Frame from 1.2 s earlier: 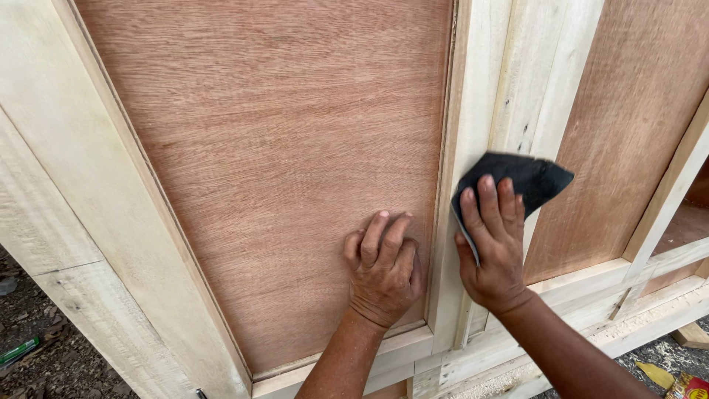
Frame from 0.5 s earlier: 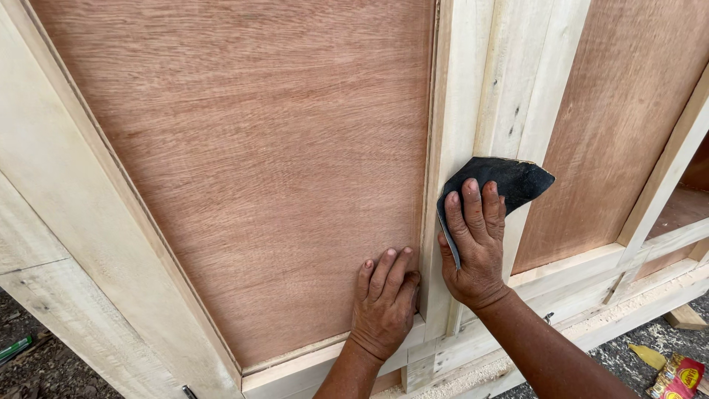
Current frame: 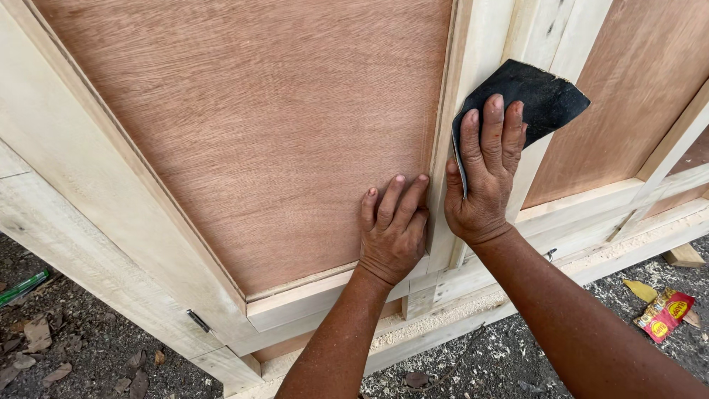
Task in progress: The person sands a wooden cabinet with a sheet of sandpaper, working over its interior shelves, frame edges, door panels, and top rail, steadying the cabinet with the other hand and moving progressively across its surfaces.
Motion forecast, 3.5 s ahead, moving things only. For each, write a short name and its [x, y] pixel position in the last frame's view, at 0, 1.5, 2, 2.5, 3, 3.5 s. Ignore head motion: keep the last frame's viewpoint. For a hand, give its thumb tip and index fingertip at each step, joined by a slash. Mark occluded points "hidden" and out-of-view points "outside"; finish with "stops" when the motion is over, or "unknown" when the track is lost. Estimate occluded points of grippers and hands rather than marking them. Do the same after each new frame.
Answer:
black sandpaper sheet: [521, 109] [491, 198] [481, 213] [471, 251] [473, 263] [473, 261]
left hand: [428, 205]/[426, 206] [431, 178]/[432, 169] [450, 119]/[475, 84] [441, 124]/[478, 82] [441, 120]/[478, 81] [431, 122]/[468, 85]
right hand: [457, 154]/[471, 113] [445, 232]/[450, 201] [432, 235]/[449, 201] [431, 256]/[452, 226] [433, 266]/[448, 235] [433, 273]/[446, 242]

